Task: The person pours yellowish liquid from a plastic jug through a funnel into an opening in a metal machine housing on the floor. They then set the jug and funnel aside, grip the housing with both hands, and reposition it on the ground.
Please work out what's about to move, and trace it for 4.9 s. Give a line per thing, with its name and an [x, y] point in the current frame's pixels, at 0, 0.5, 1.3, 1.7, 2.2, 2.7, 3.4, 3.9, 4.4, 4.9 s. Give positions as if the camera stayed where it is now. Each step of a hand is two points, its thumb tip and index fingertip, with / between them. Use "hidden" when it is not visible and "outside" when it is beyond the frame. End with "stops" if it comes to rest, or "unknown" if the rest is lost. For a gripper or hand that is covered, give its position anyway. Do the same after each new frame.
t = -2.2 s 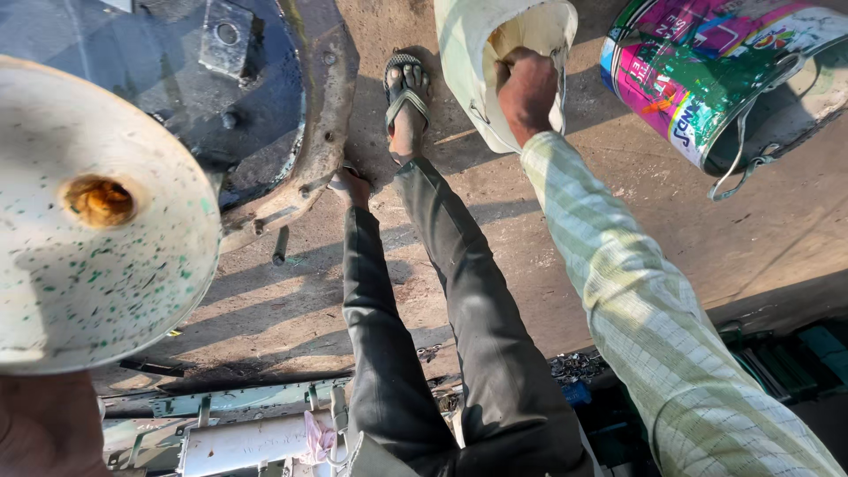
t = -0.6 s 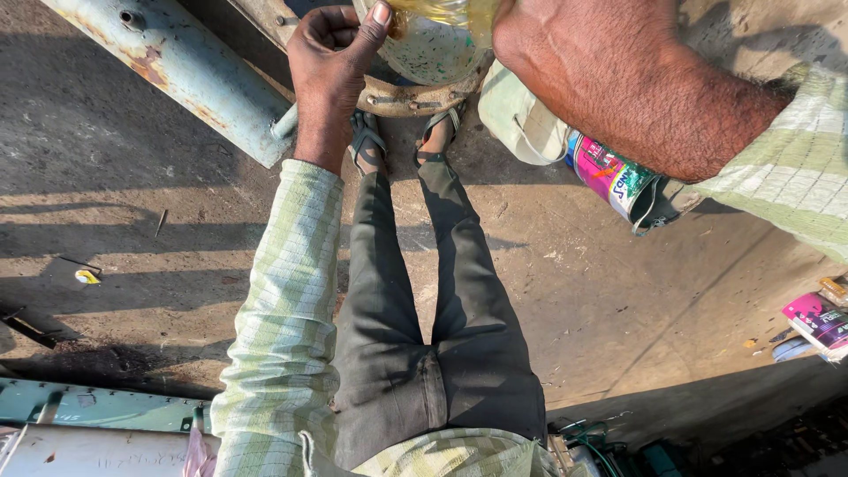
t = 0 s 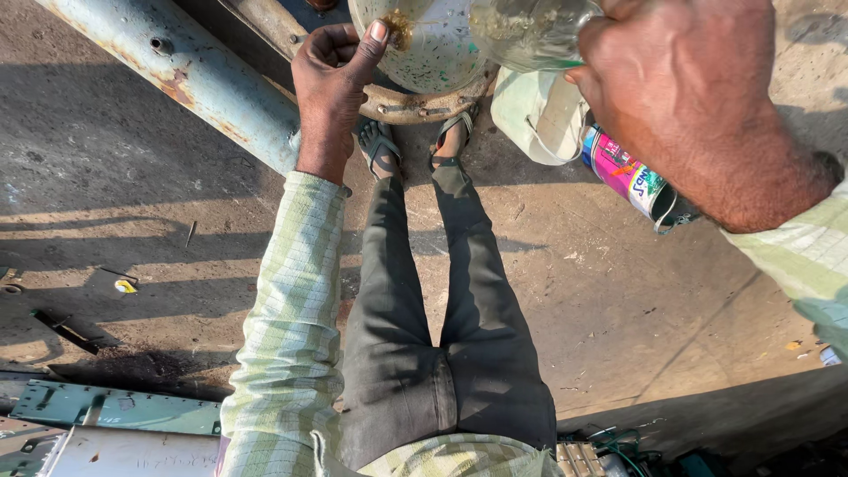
white paint-speckled funnel: [417, 37] [396, 48] [289, 46] [248, 28] [233, 30] [515, 98] [558, 115] [607, 93] [771, 136] outside
clear plastic jug: [533, 29] [616, 127] [545, 112] [545, 112] [545, 112] [545, 112] hidden hidden hidden hidden
white cut-open jerry can: [538, 114] [538, 114] [538, 114] [538, 114] [538, 114] [538, 114] [538, 114] [551, 127] [659, 153] [781, 173]
left hand: [382, 33]/[367, 39] [348, 35]/[334, 44] [239, 48]/[214, 37] [208, 40]/[192, 32] [201, 43]/[177, 26] [471, 103]/[456, 94] [434, 187]/[425, 187] [370, 257]/[364, 259] [434, 38]/outside outside
right hand: [589, 79]/[608, 58] [607, 161]/[614, 164] [555, 212]/[555, 212] [555, 207]/[554, 207] [553, 211]/[551, 211] [557, 207]/[552, 208] [555, 146]/[535, 148] [592, 125]/[582, 129] [726, 170]/[709, 170] outside

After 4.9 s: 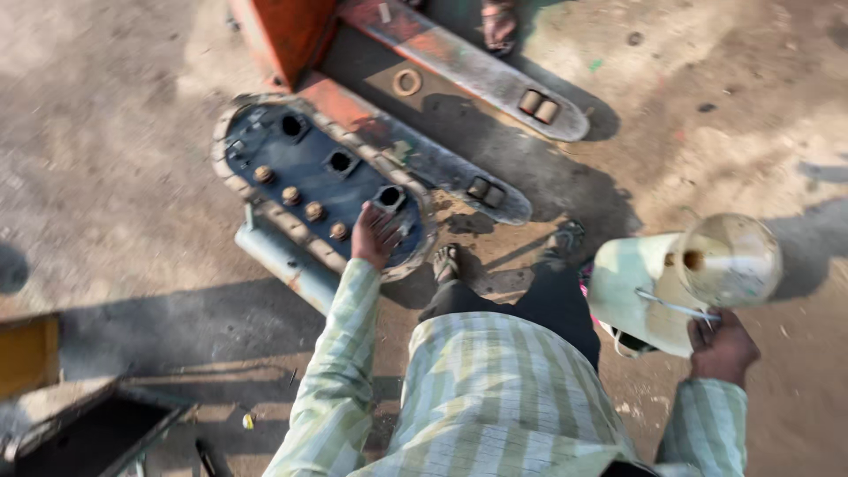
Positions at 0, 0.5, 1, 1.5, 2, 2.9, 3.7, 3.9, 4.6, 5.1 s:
white paint-speckled funnel: [727, 261] [814, 233] outside outside outside outside stops
white cut-open jerry can: [645, 291] [730, 274] [830, 174] [835, 46] outside outside stops
left hand: [367, 199]/[384, 203] [486, 240]/[476, 253] [554, 169]/[541, 185] [619, 103]/[607, 116] [751, 187]/[726, 224] outside/[840, 218] [763, 276]/[759, 274] [728, 309]/[716, 306] [596, 427]/[598, 421] [449, 357]/[454, 356]
right hand: [725, 302]/[721, 306] [822, 270]/[805, 274] outside outside outside outside [705, 47]/[707, 56] [634, 78]/[638, 85] [539, 182]/[548, 185] [446, 207]/[455, 212]

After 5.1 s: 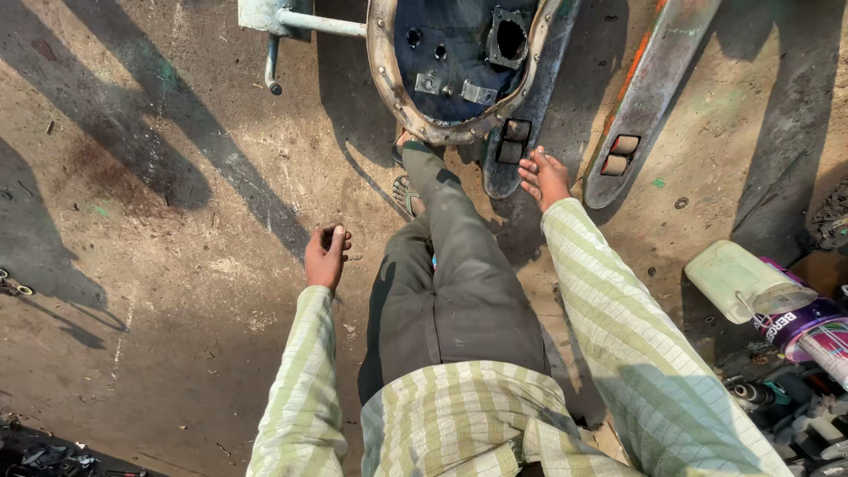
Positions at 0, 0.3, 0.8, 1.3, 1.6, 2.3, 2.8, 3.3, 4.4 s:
oval blue metal housing with side cylinder: [461, 46] [482, 44] [501, 38] [507, 9] [480, 19] [433, 43] [354, 67] [341, 57] [346, 129]
left hand: [340, 226]/[340, 226] [389, 96]/[376, 94] [390, 84]/[393, 93] [374, 71]/[373, 85] [338, 65]/[333, 81] [287, 74]/[281, 87] [254, 69]/[257, 85] [216, 18]/[178, 16] [254, 239]/[249, 241]
right hand: [534, 135]/[525, 146] [529, 65]/[515, 88] [534, 44]/[502, 62] [504, 50]/[476, 65] [479, 77]/[452, 85] [422, 101]/[393, 97] [430, 126]/[419, 143] [421, 245]/[404, 246] [433, 340]/[439, 343]

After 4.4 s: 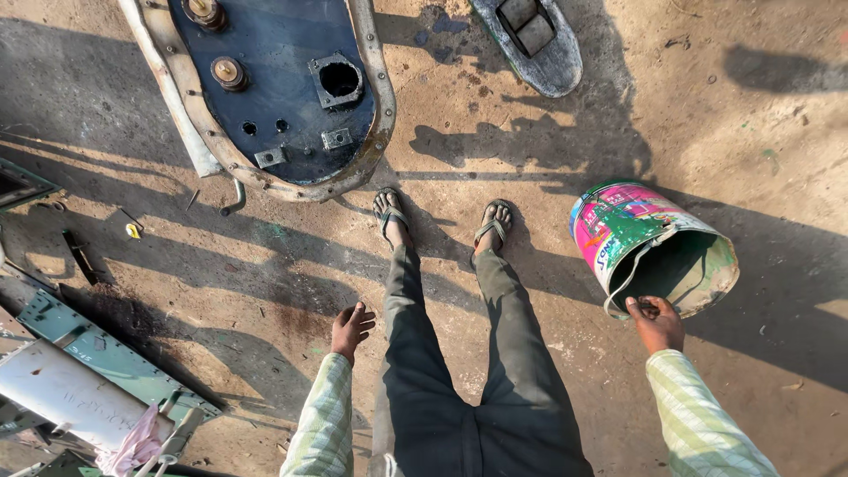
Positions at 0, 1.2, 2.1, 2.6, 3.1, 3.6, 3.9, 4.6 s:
pink and green paint bucket: [649, 249] [641, 253] [471, 168] [466, 165] [430, 203] stops
left hand: [362, 302]/[366, 307] [344, 319]/[351, 321] [350, 353]/[359, 354] [313, 347]/[324, 350] [201, 278]/[223, 284] [69, 253]/[103, 251] [133, 280]/[146, 283] [158, 258]/[170, 256]
right hand: [625, 297]/[643, 296] [658, 290]/[669, 295] [521, 234]/[526, 224] [514, 234]/[523, 218] [409, 276]/[433, 277] [336, 379]/[353, 375] [340, 402]/[354, 392] [386, 364]/[386, 359]

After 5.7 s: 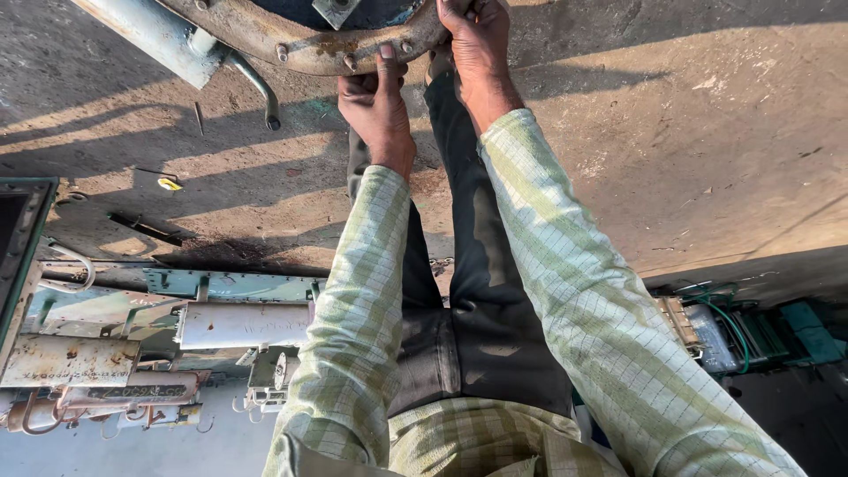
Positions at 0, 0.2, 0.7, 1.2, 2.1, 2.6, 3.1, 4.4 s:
oval blue metal housing with side cylinder: [325, 16] [323, 7] [325, 8] [319, 5] outside outside outside outside
left hand: [380, 47]/[372, 54] [393, 47]/[381, 51] [396, 48]/[387, 98] [394, 49]/[378, 88] [358, 63]/[353, 66] [360, 70]/[354, 79] [366, 74]/[360, 76] [358, 3]/[363, 5]

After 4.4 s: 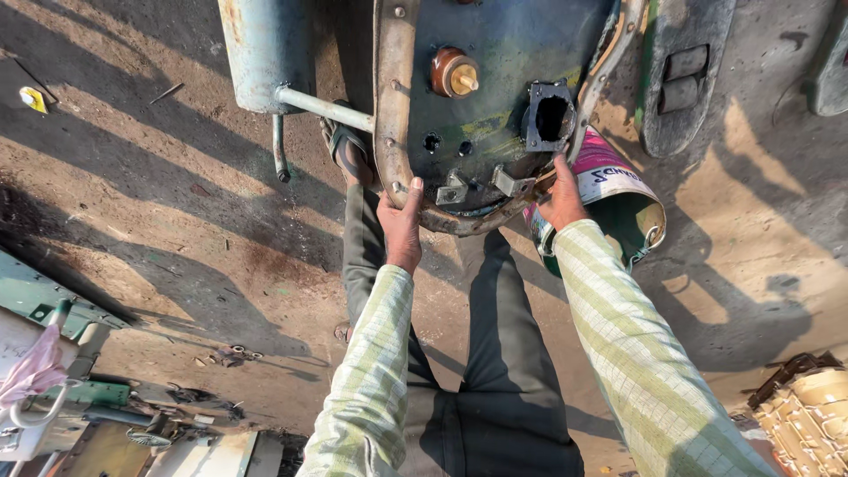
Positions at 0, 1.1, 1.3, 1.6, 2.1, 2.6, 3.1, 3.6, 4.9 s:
oval blue metal housing with side cylinder: [501, 66] [510, 19] [503, 27] [501, 26] [483, 25] outside outside outside [441, 181]
left hand: [416, 181]/[412, 180] [418, 168]/[417, 172] [413, 165]/[412, 169] [411, 162]/[409, 166] [378, 155]/[377, 152] [323, 202]/[331, 189] [265, 141]/[285, 127] [304, 261]/[312, 246] [303, 202]/[272, 171]
right hand: [558, 130]/[530, 131] [547, 133]/[532, 139] [549, 131]/[535, 139] [547, 134]/[535, 141] [524, 141]/[511, 145] [514, 205]/[526, 199] [563, 118]/[581, 116] [510, 265]/[533, 242] [584, 123]/[634, 104]

